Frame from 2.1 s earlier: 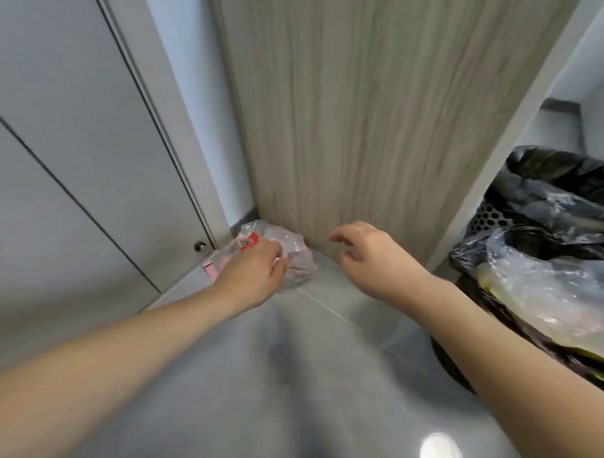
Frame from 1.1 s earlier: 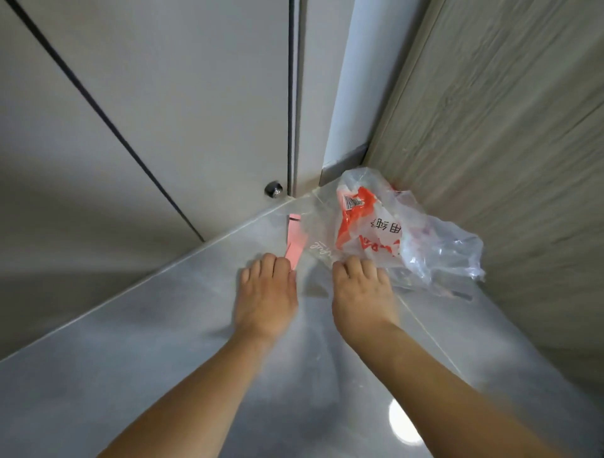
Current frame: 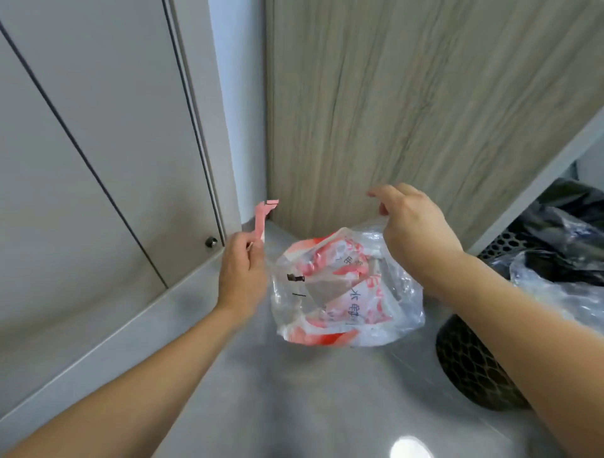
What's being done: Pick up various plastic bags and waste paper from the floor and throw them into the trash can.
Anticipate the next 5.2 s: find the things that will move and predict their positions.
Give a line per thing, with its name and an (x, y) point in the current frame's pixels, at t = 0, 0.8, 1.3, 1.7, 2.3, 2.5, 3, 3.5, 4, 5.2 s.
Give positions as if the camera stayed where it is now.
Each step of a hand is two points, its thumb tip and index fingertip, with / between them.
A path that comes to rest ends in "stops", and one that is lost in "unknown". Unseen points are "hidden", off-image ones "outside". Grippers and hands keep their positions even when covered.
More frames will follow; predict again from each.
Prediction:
clear plastic bag with red print: (347, 288) outside (571, 318) (526, 330) (514, 335) (532, 333) (593, 320) stops
pink paper strip: (261, 219) outside outside hidden hidden hidden hidden hidden hidden hidden
left hand: (256, 242)/(259, 249) outside outside/(597, 285) (539, 306)/(538, 310) (509, 321)/(501, 309) (531, 305)/(522, 307) (602, 278)/(560, 263) (341, 237)/(339, 225) (257, 291)/(234, 273) (250, 289)/(249, 285)
right hand: (406, 217)/(371, 185) outside outside (568, 351)/(559, 338) (545, 351)/(544, 345) (580, 330)/(575, 328) outside (416, 252)/(409, 225) (304, 280)/(306, 265) (297, 271)/(295, 276)

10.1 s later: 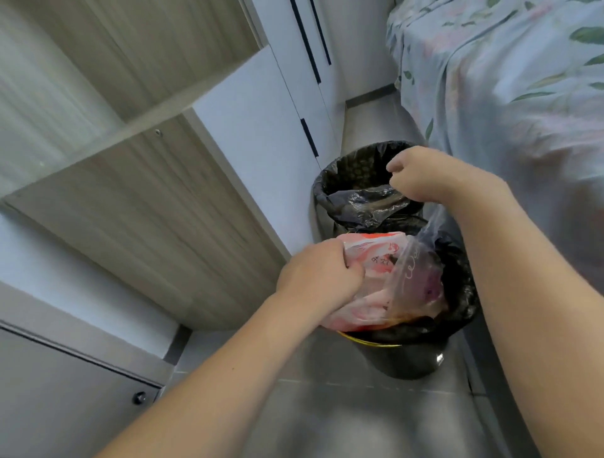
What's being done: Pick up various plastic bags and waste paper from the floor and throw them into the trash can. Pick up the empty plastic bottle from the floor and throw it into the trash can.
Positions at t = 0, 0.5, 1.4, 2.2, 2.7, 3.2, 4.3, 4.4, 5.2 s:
green-capped water bottle: hidden hidden outside outside outside outside (211, 273) (255, 237) (361, 171)
yellow-capped cola bottle with red label: hidden hidden outside outside outside outside (240, 242) (290, 193) (405, 133)
left hand: (355, 258)/(346, 271) (154, 368)/(147, 364) outside outside outside outside (198, 182)/(175, 208) (246, 142)/(214, 164) (363, 147)/(353, 146)
right hand: (404, 179)/(398, 190) (193, 318)/(183, 295) outside outside outside outside (240, 207)/(243, 195) (290, 154)/(284, 147) (396, 128)/(402, 121)

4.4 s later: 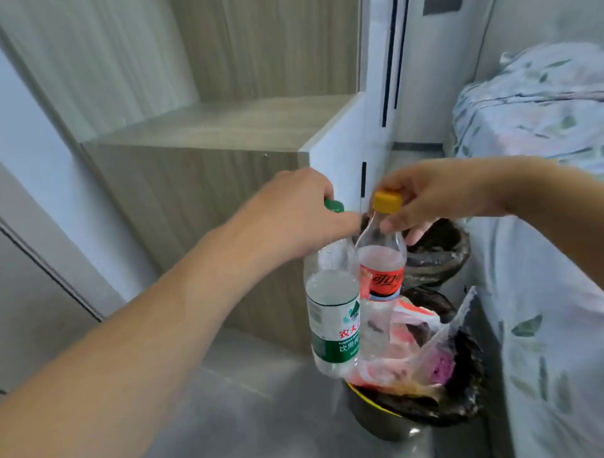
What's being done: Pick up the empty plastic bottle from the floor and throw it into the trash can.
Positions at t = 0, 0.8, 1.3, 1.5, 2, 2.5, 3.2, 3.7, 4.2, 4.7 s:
green-capped water bottle: (332, 297) (400, 230) (395, 251) (394, 250) (408, 242) stops
yellow-capped cola bottle with red label: (379, 276) (458, 221) (452, 227) (453, 230) (455, 229) (437, 233) (435, 252) (429, 253) stops
left hand: (353, 215)/(316, 221) (410, 210)/(401, 205) (398, 235)/(394, 230) (395, 236)/(393, 225) (427, 243)/(431, 228) (434, 253)/(432, 237) (430, 265)/(417, 249) (422, 256)/(409, 246) (401, 229)/(394, 214) (173, 352)/(178, 332)
right hand: (380, 233)/(374, 221) (449, 210)/(457, 205) (455, 215)/(457, 209) (460, 217)/(458, 211) (467, 216)/(463, 211) (463, 220)/(463, 215) (461, 239)/(457, 238) (463, 240)/(459, 243) (424, 226)/(423, 212) (223, 322)/(220, 295)

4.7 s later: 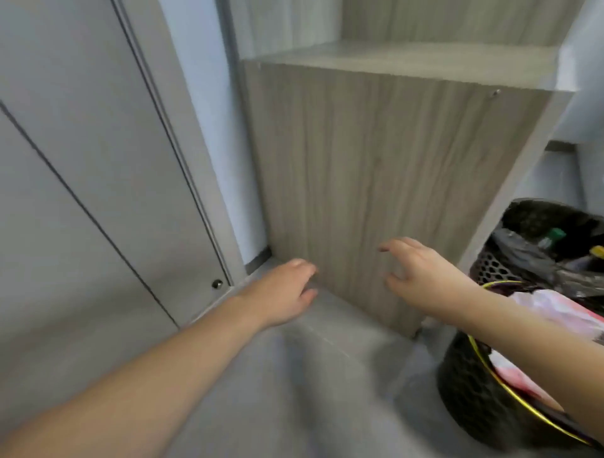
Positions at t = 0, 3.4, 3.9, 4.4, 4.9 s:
green-capped water bottle: hidden outside outside (329, 362) (584, 249)
blue-capped water bottle: hidden outside (119, 400) (439, 339) outside
left hand: (316, 288)/(316, 270) outside (71, 409)/(76, 402) (339, 288)/(334, 285) outside
right hand: (383, 273)/(376, 244) outside (124, 350)/(141, 339) (411, 272)/(425, 260) outside

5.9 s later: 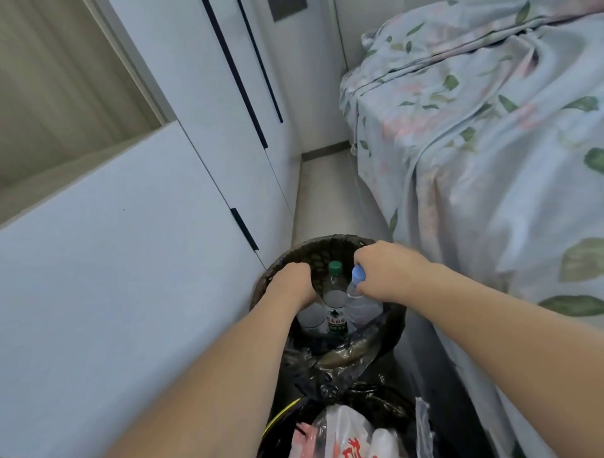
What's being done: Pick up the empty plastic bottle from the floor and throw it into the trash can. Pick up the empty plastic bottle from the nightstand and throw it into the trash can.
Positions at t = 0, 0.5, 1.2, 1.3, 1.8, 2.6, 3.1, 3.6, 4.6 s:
green-capped water bottle: (312, 319) (317, 341) (307, 322) (307, 322) (307, 322) (307, 322) (307, 322) (307, 322) hidden
blue-capped water bottle: (362, 304) (368, 307) (368, 326) (368, 325) (359, 330) (359, 330) (359, 330) (359, 330) hidden
left hand: (308, 286)/(309, 281) (333, 312)/(332, 286) (352, 334)/(366, 317) (352, 336)/(365, 317) (334, 302)/(326, 291) outside unknown
right hand: (363, 275)/(366, 274) (375, 273)/(378, 275) (380, 292)/(379, 291) (380, 292)/(379, 290) (373, 279)/(377, 281) outside unknown

